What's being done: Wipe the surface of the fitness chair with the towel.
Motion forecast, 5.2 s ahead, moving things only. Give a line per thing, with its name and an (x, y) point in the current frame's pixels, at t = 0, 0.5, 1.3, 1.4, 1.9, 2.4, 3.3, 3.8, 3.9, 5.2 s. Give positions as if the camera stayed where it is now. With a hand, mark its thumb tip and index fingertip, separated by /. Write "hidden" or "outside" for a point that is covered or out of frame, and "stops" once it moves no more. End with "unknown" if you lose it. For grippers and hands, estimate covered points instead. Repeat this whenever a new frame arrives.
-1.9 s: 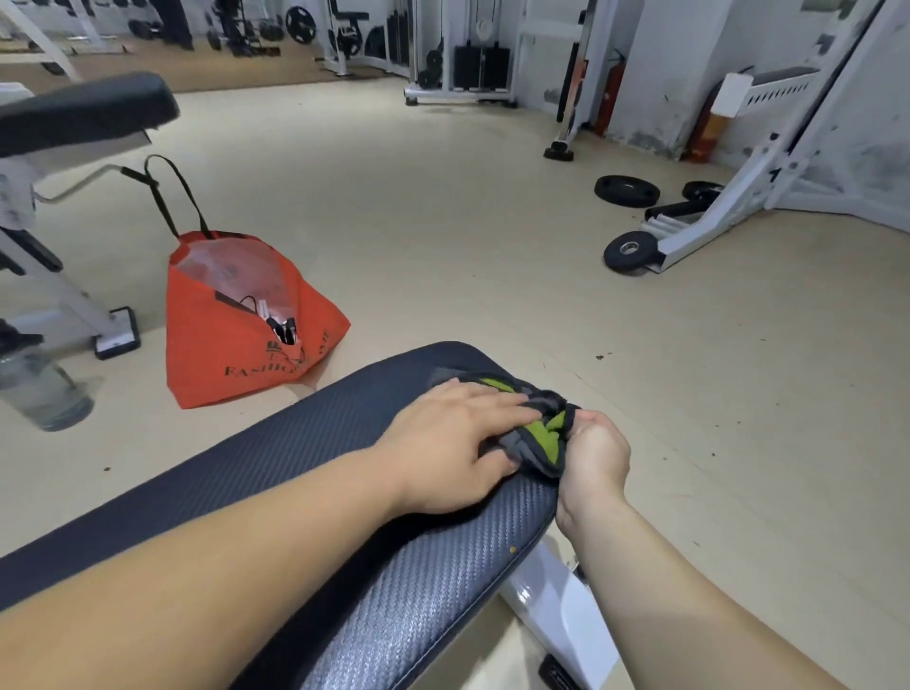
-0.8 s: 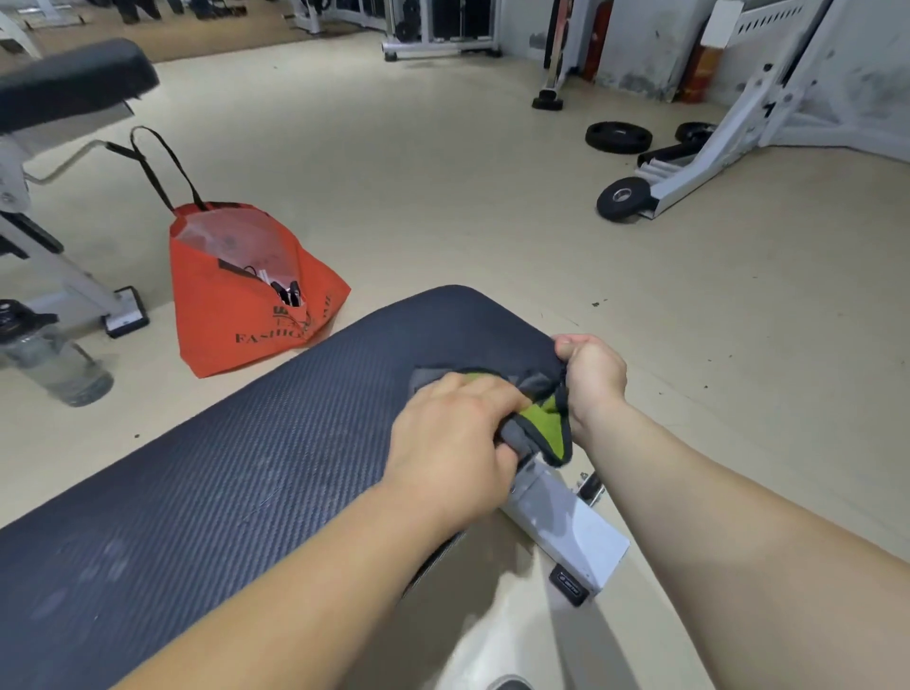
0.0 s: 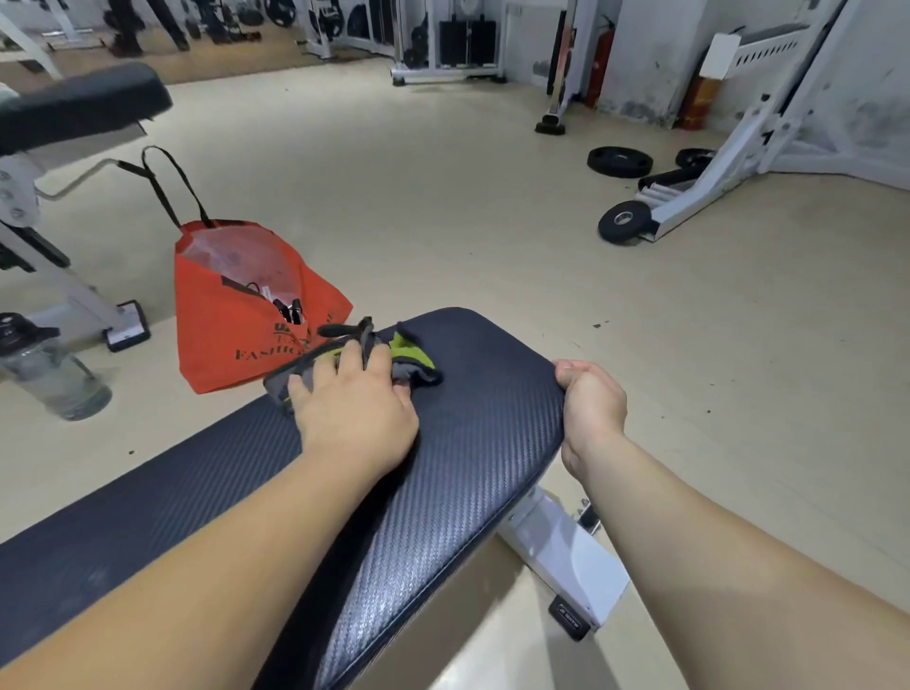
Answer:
gray and green towel: (367, 356) (527, 474) (116, 472) (49, 504) outside outside outside outside outside hidden
left hand: (396, 384)/(378, 353) (506, 520)/(538, 466) (110, 499)/(126, 448) (52, 526)/(86, 472) outside outside outside outside outside unknown
right hand: (558, 384)/(549, 368) (559, 374)/(551, 369) (146, 425)/(143, 428) (76, 459)/(74, 465) outside outside outside outside outside unknown

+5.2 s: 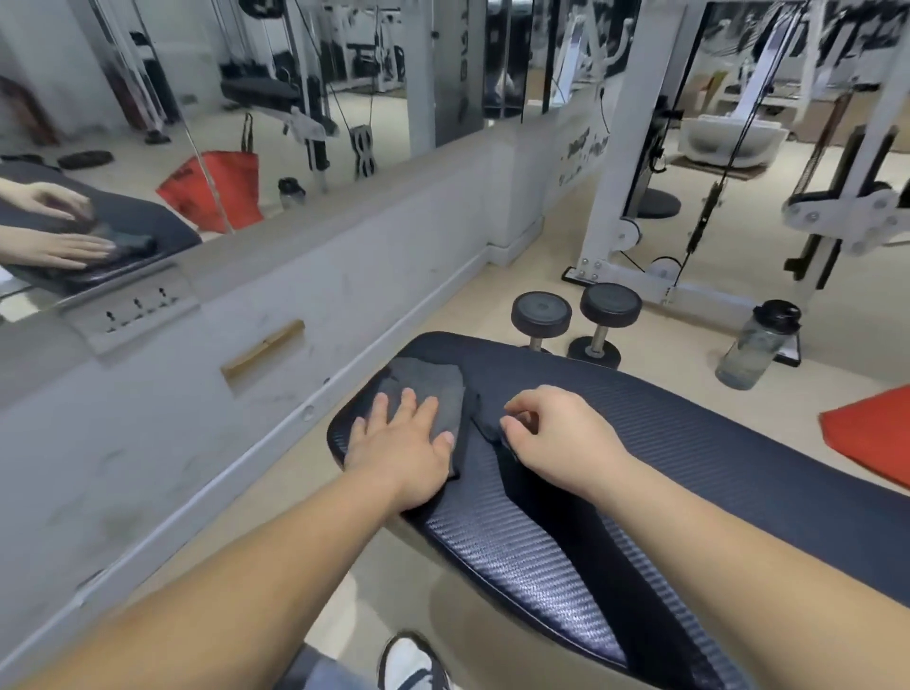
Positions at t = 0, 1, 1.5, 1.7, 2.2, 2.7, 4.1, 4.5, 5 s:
gray and green towel: (431, 405) (537, 401) (622, 530) (739, 462) outside outside outside outside outside
left hand: (447, 429)/(432, 392) (446, 424)/(459, 394) (544, 437)/(563, 414) (586, 464)/(605, 446) (808, 534)/(839, 517) (858, 580)/(890, 556) outside outside outside
right hand: (505, 417)/(502, 412) (536, 402)/(549, 386) (635, 562)/(654, 526) (734, 472)/(762, 456) outside outside outside outside outside

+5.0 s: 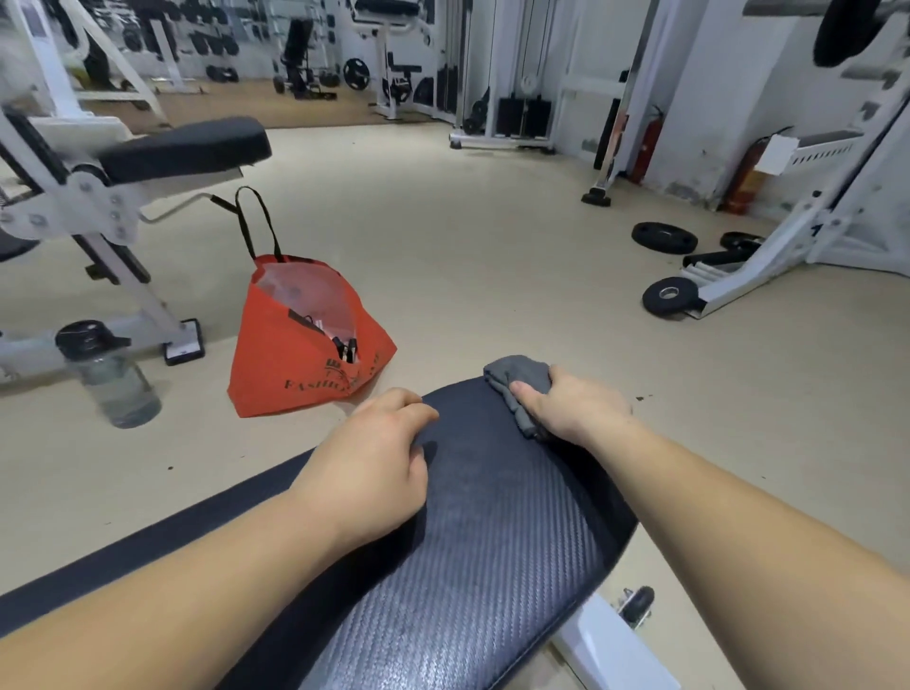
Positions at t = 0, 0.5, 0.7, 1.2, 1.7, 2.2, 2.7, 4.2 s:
gray and green towel: (518, 387) (425, 388) (365, 416) outside outside outside hidden outside
left hand: (411, 444)/(436, 412) (249, 433)/(282, 420) (170, 465)/(219, 447) outside outside outside unknown
right hand: (515, 377)/(547, 381) (424, 376)/(446, 382) (359, 408)/(388, 413) outside outside outside unknown

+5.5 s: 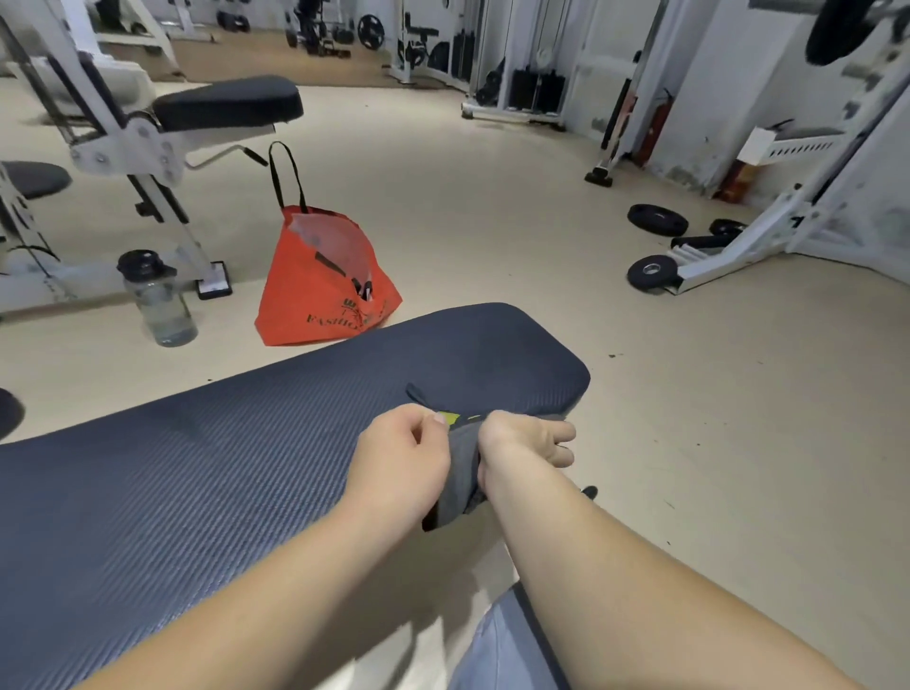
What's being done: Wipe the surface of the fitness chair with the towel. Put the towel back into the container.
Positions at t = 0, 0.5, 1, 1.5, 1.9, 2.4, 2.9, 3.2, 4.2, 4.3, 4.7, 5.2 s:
gray and green towel: (456, 467) (576, 399) (510, 317) (567, 349) (241, 361) outside hidden hidden hidden hidden hidden hidden
left hand: (433, 411)/(430, 451) (459, 391)/(457, 422) (452, 352)/(462, 351) (388, 371)/(403, 362) (165, 352)/(209, 386) outside unknown
right hand: (499, 429)/(542, 435) (580, 348)/(592, 343) (498, 288)/(519, 291) (558, 316)/(583, 338) (242, 271)/(194, 325) outside outside unknown

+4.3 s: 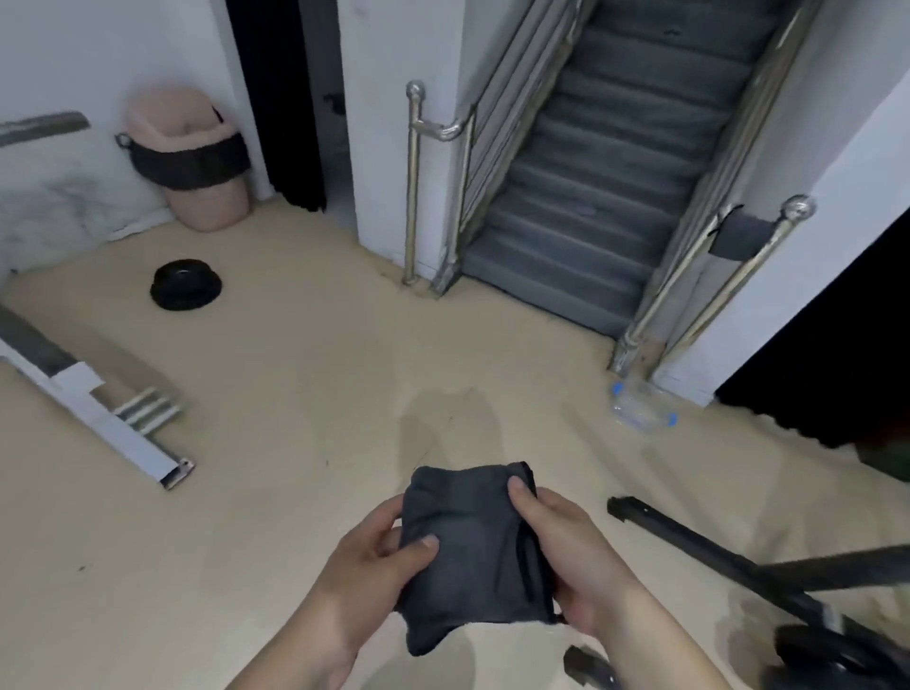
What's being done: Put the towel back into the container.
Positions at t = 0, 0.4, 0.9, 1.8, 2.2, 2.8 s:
gray and green towel: (476, 549) (568, 377) (629, 271) (701, 301) (663, 368) (648, 393)
left hand: (439, 547)/(438, 504) (541, 364)/(559, 347) (610, 263)/(631, 253) (696, 292)/(699, 293) (660, 360)/(662, 361) (650, 379)/(655, 381)
right hand: (508, 479)/(491, 501) (612, 353)/(595, 375) (668, 266)/(648, 285) (718, 312)/(715, 317) (675, 376)/(671, 377) (665, 401)/(661, 408)

